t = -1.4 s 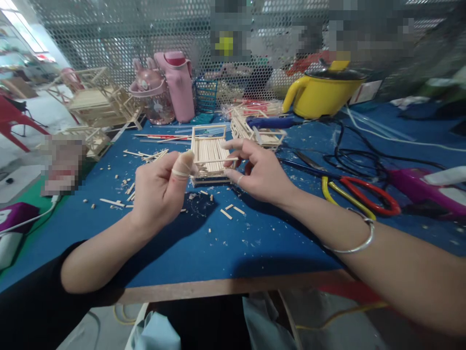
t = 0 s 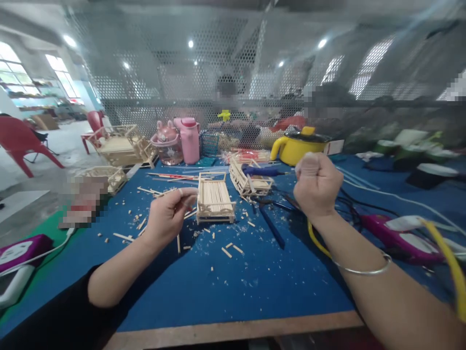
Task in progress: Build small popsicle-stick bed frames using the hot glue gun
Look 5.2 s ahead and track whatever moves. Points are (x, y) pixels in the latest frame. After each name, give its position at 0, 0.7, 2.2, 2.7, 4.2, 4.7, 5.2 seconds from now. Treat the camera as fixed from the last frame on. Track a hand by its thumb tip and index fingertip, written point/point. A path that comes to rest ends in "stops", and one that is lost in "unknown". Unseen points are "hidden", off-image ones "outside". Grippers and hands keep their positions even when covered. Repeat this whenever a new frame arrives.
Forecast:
blue hot glue gun: (262, 170) (262, 170) (262, 170) (262, 170) (272, 157) (287, 192) (289, 222)
left hand: (192, 197)/(196, 193) (182, 186)/(181, 178) (187, 195)/(182, 169) (192, 205)/(189, 172) (193, 197)/(192, 201) (193, 202)/(192, 186) (203, 215)/(213, 178)
right hand: (308, 155)/(299, 174) (279, 173)/(281, 177) (250, 166)/(245, 156) (203, 181)/(206, 187) (263, 162)/(263, 150) (276, 207)/(272, 205) (278, 241)/(288, 263)

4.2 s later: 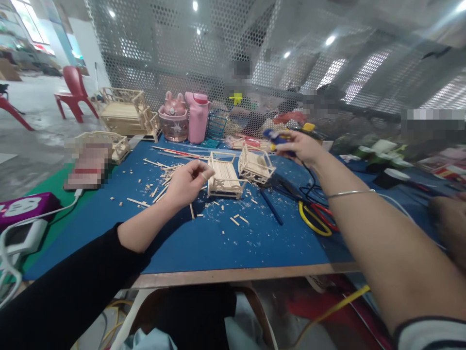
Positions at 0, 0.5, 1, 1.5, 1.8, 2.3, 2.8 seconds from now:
blue hot glue gun: (284, 144) (300, 173) (294, 199) (270, 201) (268, 200) (268, 199) (276, 200)
left hand: (212, 171)/(209, 175) (211, 176)/(209, 162) (219, 189)/(231, 156) (218, 194)/(224, 160) (218, 194)/(225, 163) stops
right hand: (275, 148)/(275, 137) (289, 185)/(283, 184) (284, 213)/(288, 230) (265, 214)/(256, 195) (265, 214)/(258, 195) (264, 214)/(258, 193) (269, 212)/(265, 194)

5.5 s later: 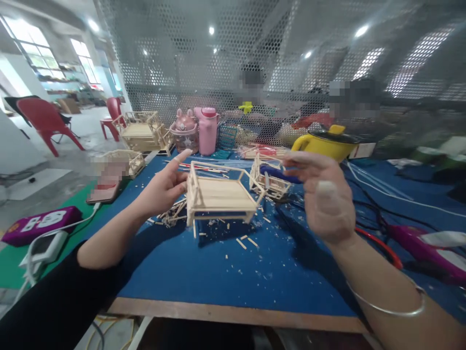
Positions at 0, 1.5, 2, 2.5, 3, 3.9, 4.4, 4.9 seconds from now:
popsicle-stick bed frame: (221, 196) (252, 247) (250, 248) (247, 247) stops
left hand: (195, 185)/(192, 152) (226, 219)/(223, 224) (225, 218)/(221, 215) (220, 217)/(219, 214) (221, 217)/(221, 216) (221, 214)/(220, 216) (226, 218)/(220, 206) (227, 214)/(222, 211)
right hand: (309, 179)/(287, 159) (264, 210)/(267, 216) (248, 203)/(226, 188) (235, 211)/(226, 203) (232, 211)/(226, 201) (231, 208)/(229, 213) (233, 194)/(223, 188) (303, 171)/(301, 148)

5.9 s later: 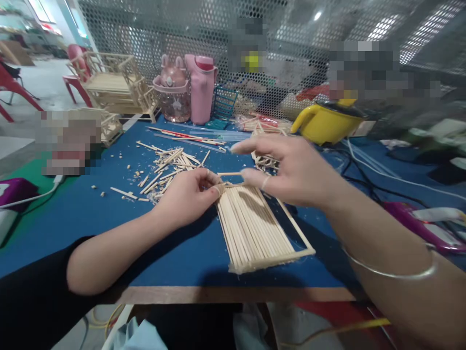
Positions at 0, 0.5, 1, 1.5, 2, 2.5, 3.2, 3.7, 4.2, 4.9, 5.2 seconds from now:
popsicle-stick bed frame: (255, 226) (255, 228) (255, 228) (255, 229) (256, 229) (256, 227) (253, 226) (224, 191) (216, 184) (209, 177) (216, 176)
short wooden stick: hidden hidden hidden hidden hidden hidden hidden hidden (252, 219) (257, 201) (252, 206)
left hand: (224, 189)/(222, 190) (223, 190)/(225, 192) (224, 188)/(224, 194) (226, 189)/(225, 192) (230, 195)/(227, 176) (139, 92)/(151, 113) (210, 202)/(223, 168) (202, 157)/(188, 118) unknown
right hand: (251, 168)/(236, 158) (235, 184)/(231, 183) (232, 185)/(229, 186) (233, 185)/(228, 183) (231, 189)/(222, 174) (293, 128)/(288, 98) (264, 214)/(249, 174) (298, 154)/(272, 142) (254, 230)/(263, 225) (261, 200)/(263, 202) (256, 210)/(253, 209)

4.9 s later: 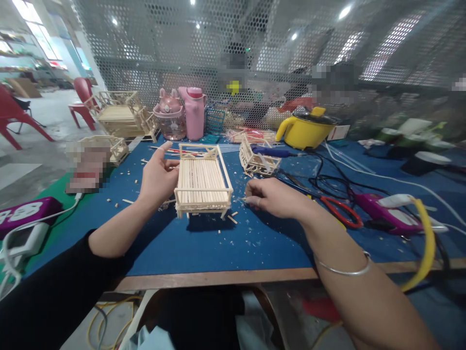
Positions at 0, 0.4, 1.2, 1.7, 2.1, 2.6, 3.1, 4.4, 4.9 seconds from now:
popsicle-stick bed frame: (202, 183) (207, 182) (207, 186) (215, 203) (218, 206) stops
short wooden stick: (244, 200) (240, 205) (244, 188) (249, 176) (261, 168) (270, 170) (263, 169) (281, 167) (257, 151)
left hand: (183, 169)/(171, 142) (182, 168)/(172, 142) (185, 173)/(176, 146) (192, 190)/(194, 161) (204, 157)/(192, 114) (260, 167)/(275, 110) (255, 171)/(265, 131) (227, 94)/(210, 77) (204, 156)/(195, 134)
right hand: (247, 199)/(249, 201) (244, 208)/(242, 207) (248, 190)/(243, 188) (249, 179)/(252, 183) (261, 172)/(265, 167) (270, 173)/(273, 161) (264, 173)/(259, 177) (272, 173)/(295, 183) (258, 156)/(250, 150)

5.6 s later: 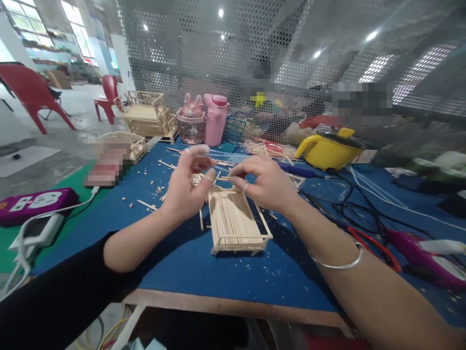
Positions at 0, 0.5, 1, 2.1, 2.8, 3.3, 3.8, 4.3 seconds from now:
popsicle-stick bed frame: (236, 219) (234, 220) (234, 220) (235, 220) (235, 220) (234, 218) (244, 226) (248, 228)
blue hot glue gun: (300, 169) (300, 169) (300, 169) (300, 169) (300, 169) (300, 169) (306, 165) (316, 157)
short wooden stick: (225, 178) (219, 187) (217, 187) (218, 187) (221, 188) (217, 187) (223, 192) (226, 194)
left hand: (209, 173)/(206, 151) (211, 197)/(213, 165) (216, 191)/(211, 164) (219, 189)/(214, 162) (217, 193)/(213, 162) (210, 195)/(211, 163) (223, 201)/(218, 172) (223, 198)/(220, 171)
right hand: (230, 180)/(231, 184) (227, 183)/(228, 189) (227, 183)/(225, 189) (229, 183)/(228, 188) (234, 182)/(228, 183) (309, 171)/(301, 152) unknown

